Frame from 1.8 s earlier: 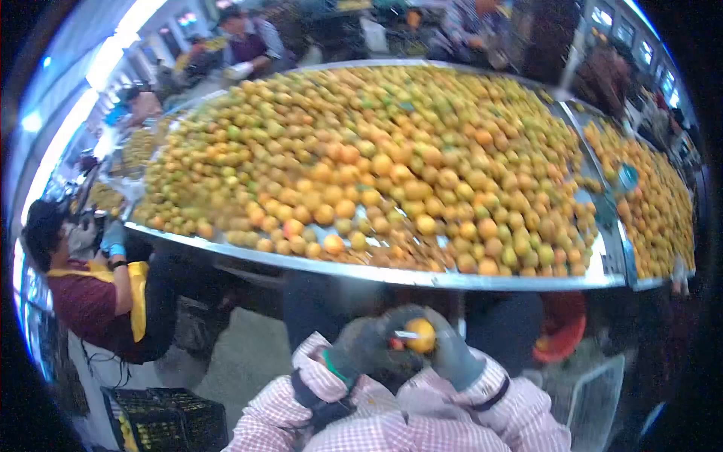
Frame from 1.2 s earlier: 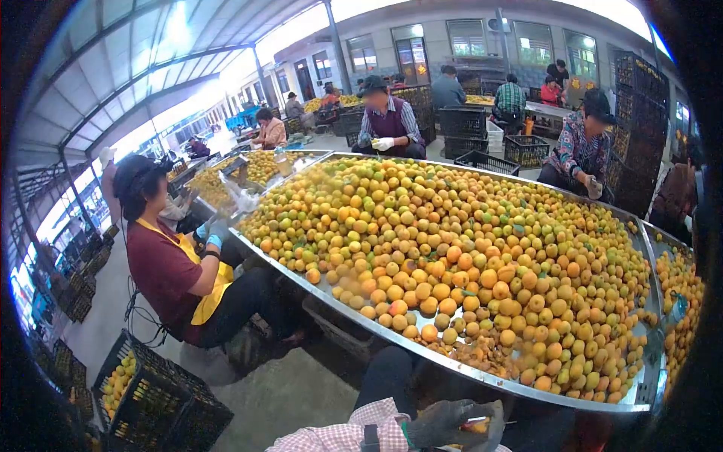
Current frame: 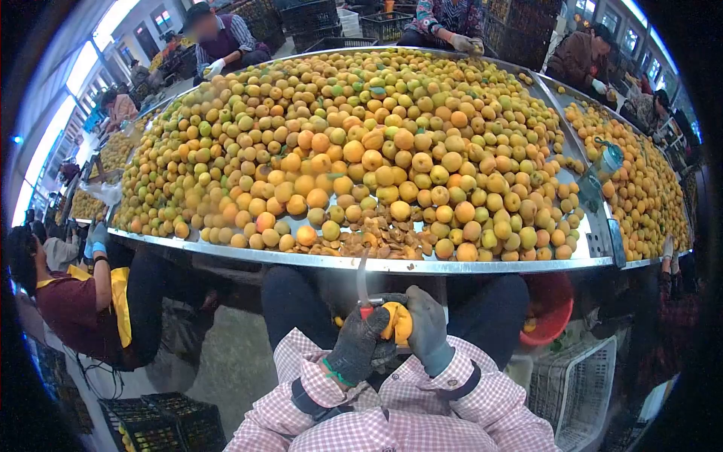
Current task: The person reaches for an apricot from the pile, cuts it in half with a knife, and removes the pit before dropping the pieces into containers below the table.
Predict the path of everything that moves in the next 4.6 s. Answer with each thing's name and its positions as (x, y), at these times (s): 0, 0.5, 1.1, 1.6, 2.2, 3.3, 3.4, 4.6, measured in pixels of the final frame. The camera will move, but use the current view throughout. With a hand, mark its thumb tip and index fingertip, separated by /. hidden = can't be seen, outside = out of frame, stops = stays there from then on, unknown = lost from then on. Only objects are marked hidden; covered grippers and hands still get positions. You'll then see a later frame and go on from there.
red-handled curved knife: (364, 296) (361, 309) (360, 314) (372, 340) (382, 351) (380, 338) (387, 342) (341, 288)
yellow-orange apricot: (395, 322) (391, 327) (388, 317) (418, 328) (418, 337) (416, 323) (410, 331) (377, 367)
left hand: (385, 313)/(399, 307) (398, 330)/(397, 310) (396, 341)/(385, 294) (384, 349)/(388, 324) (383, 359)/(389, 336) (400, 344)/(396, 310) (404, 350)/(400, 310) (373, 310)/(384, 295)
right hand: (399, 306)/(403, 302) (393, 329)/(396, 320) (388, 329)/(384, 299) (401, 348)/(412, 302) (388, 368)/(406, 318) (428, 306)/(409, 310) (420, 315)/(406, 319) (378, 370)/(355, 357)

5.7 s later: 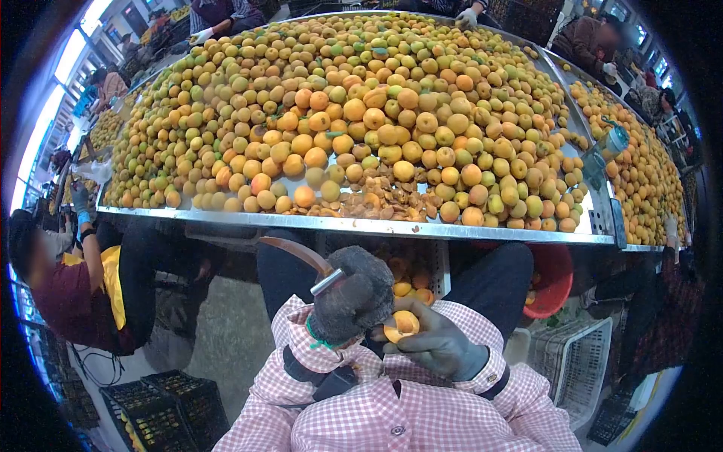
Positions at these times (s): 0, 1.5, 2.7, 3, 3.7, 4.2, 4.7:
red-handled curved knife: (324, 275) (327, 268) (307, 162) (277, 189) (328, 236) (405, 263) (404, 285)
yellow-orange apricot: (401, 327) (396, 332) (392, 232) (380, 248) hidden hidden hidden
yellow apricot: hidden hidden hidden hidden (383, 132) (421, 270) (450, 299)
left hand: (363, 292)/(371, 277) (348, 267)/(371, 288) (334, 152)/(344, 161) (294, 177)/(305, 187) (351, 242)/(351, 246) (410, 278)/(396, 262) (411, 316)/(409, 296)
right hand: (398, 343)/(389, 310) (381, 346)/(385, 317) (391, 209)/(388, 213) (374, 231)/(368, 243) (379, 147)/(389, 123) (397, 275)/(404, 254) (432, 317)/(438, 276)

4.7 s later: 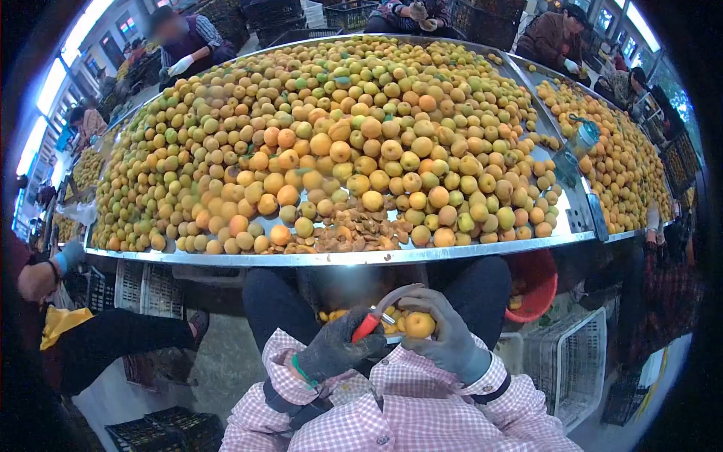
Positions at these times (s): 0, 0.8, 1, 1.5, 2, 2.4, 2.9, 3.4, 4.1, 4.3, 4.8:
red-handled curved knife: (376, 314) (388, 343) (388, 345) (388, 324) (384, 311) (388, 334) (387, 341) (389, 318) (382, 305) (379, 301) (376, 294)
yellow apricot: (419, 324) (403, 343) (402, 346) (401, 332) (432, 306) (426, 325) (421, 335) (411, 310) (402, 295) (398, 290) (393, 284)
left hand: (385, 342)/(382, 324) (380, 356)/(378, 339) (377, 356)/(376, 339) (389, 343)/(379, 323) (388, 329)/(381, 297) (373, 343)/(380, 311) (379, 354)/(374, 326) (374, 335)/(373, 309) (381, 322)/(370, 303) (381, 321)/(369, 301) (373, 317)/(360, 292)
right hand: (404, 343)/(406, 304) (385, 359)/(389, 328) (384, 362)/(389, 333) (390, 345)/(390, 318) (415, 332)/(423, 289) (408, 352)/(421, 311) (401, 364)/(412, 327) (393, 335)/(395, 291) (387, 315)/(387, 277) (384, 314)/(390, 272) (398, 289)/(384, 266)

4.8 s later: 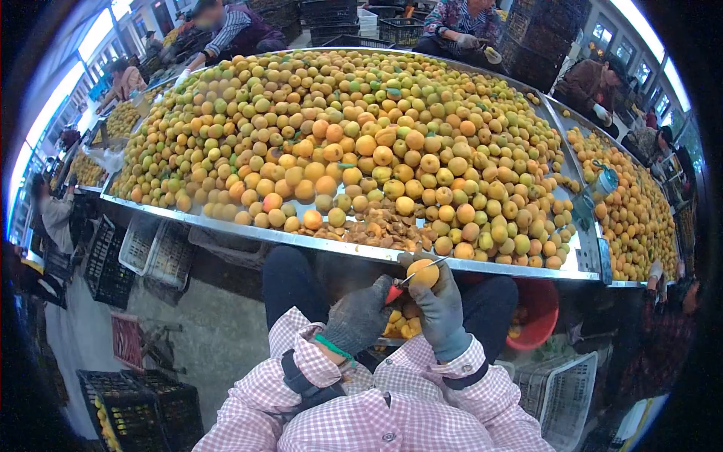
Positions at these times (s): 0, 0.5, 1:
right hand: (428, 277)/(416, 257) (411, 280)/(413, 257) (411, 280)/(416, 252)

